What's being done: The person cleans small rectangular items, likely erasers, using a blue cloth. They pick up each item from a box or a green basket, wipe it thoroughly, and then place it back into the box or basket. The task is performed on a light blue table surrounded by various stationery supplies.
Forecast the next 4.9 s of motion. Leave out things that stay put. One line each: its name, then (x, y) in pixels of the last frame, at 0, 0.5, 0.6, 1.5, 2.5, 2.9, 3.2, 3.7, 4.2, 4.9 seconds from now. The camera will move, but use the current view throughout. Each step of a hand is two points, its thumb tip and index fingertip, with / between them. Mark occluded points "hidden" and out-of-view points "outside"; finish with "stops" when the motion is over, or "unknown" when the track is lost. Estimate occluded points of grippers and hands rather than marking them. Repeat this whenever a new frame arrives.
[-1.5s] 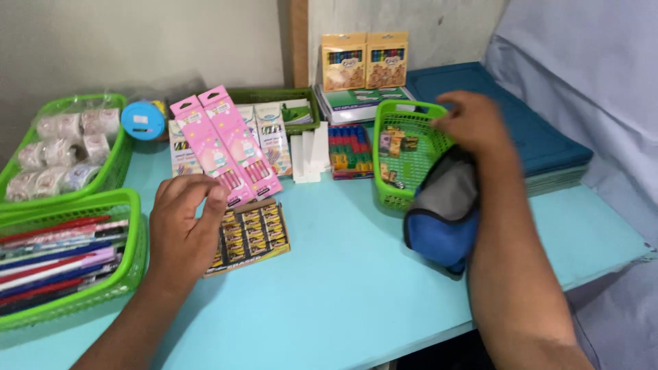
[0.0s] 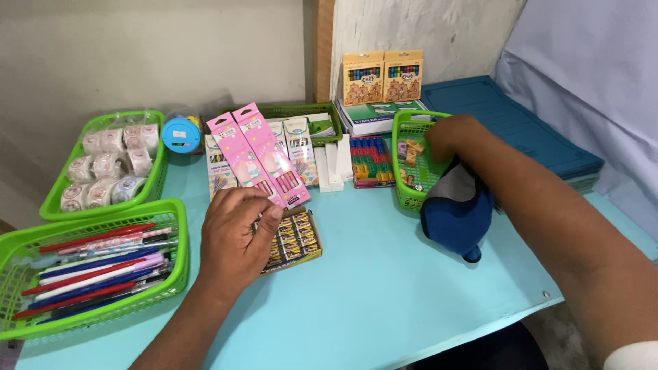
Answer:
blue and gray cloth: (456, 211) (455, 210) (438, 230) (438, 241) (439, 240) (436, 241) (441, 241) (449, 238) (445, 251) (429, 254)
handful of yellow-black erasers: hidden hidden hidden hidden hidden (409, 172) (409, 174) (417, 174) (378, 189) (358, 220)
left hand: (280, 207)/(273, 207) (285, 210)/(276, 209) (288, 214)/(280, 211) (296, 220)/(289, 209) (306, 229)/(300, 222) (306, 228)/(299, 222) (302, 223)/(296, 215) (295, 217)/(287, 214) (297, 218)/(290, 213) (313, 239)/(308, 225)
right hand: (443, 158)/(439, 148) (431, 142)/(431, 130) (381, 196)/(373, 180) (432, 187)/(411, 160) (411, 185)/(410, 170) (411, 189)/(409, 165) (409, 189)/(414, 166) (416, 184)/(411, 176) (377, 219)/(367, 184) (373, 237)/(367, 180)

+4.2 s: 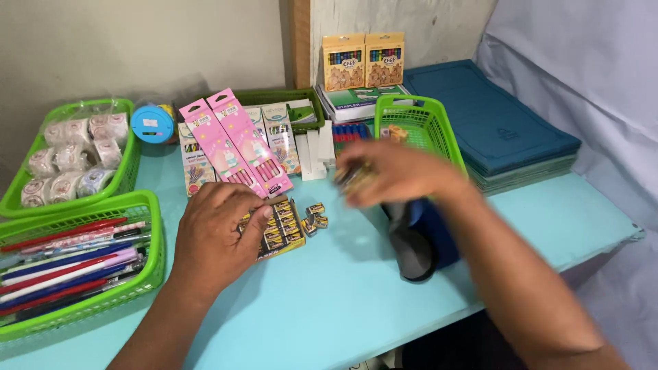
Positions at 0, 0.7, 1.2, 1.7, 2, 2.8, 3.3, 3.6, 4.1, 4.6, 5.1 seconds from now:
blue and gray cloth: (422, 236) (406, 240) (403, 222) (402, 226) (338, 218) (329, 242) (328, 249) (331, 251) (340, 245) (354, 256) (353, 258)
handful of yellow-black erasers: (353, 177) (335, 210) stops
left hand: (268, 211)/(261, 205) (285, 231)/(280, 217) (287, 228)/(282, 218) (281, 221)/(276, 210) (297, 189)/(287, 166) (292, 204)/(297, 177) (295, 207)/(291, 177) (299, 210)/(294, 183) (271, 209)/(261, 206) (260, 235)/(281, 207) (249, 223)/(248, 207)
right hand: (353, 207)/(341, 173) (349, 226)/(342, 169) (369, 191)/(381, 186) (364, 201)/(356, 181) (317, 157)/(307, 166) (295, 197)/(290, 198) (310, 176)/(288, 188) (308, 184)/(300, 197) (321, 181)/(301, 169) (316, 211)/(310, 201) (306, 206)/(308, 198)

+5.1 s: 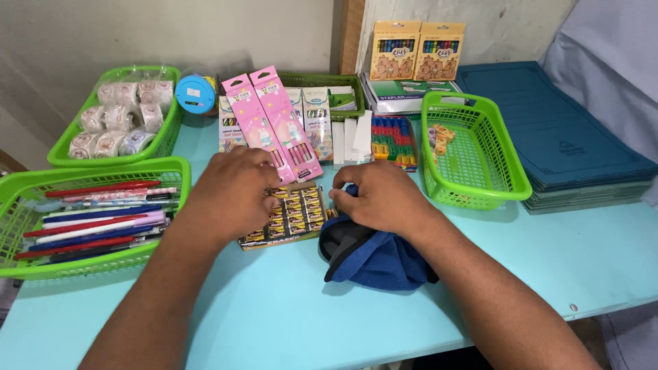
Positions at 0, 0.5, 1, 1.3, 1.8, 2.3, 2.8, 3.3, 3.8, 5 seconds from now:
blue and gray cloth: (374, 257) (418, 244) (412, 253) (406, 253) (399, 254) (389, 234) (383, 253) (385, 241) (378, 252) (374, 260)
yellow-black eraser: hidden hidden hidden (348, 194) (342, 189) (333, 182) (323, 175) (332, 169) (325, 176) (308, 180)
left hand: (274, 205)/(275, 188) (263, 205)/(270, 185) (273, 199)/(275, 188) (272, 197)/(275, 188) (319, 205)/(328, 185) (321, 191)/(320, 185) (320, 185)/(311, 174) (316, 180)/(303, 165) (319, 176)/(306, 169) (309, 190)/(303, 183)
right hand: (333, 196)/(336, 188) (387, 175)/(420, 187) (372, 201)/(359, 183) (351, 202)/(343, 188) (332, 198)/(325, 191) (359, 166)/(363, 132) (327, 194)/(321, 164) (337, 183)/(331, 165) (328, 191)/(316, 156) (342, 199)/(309, 166)

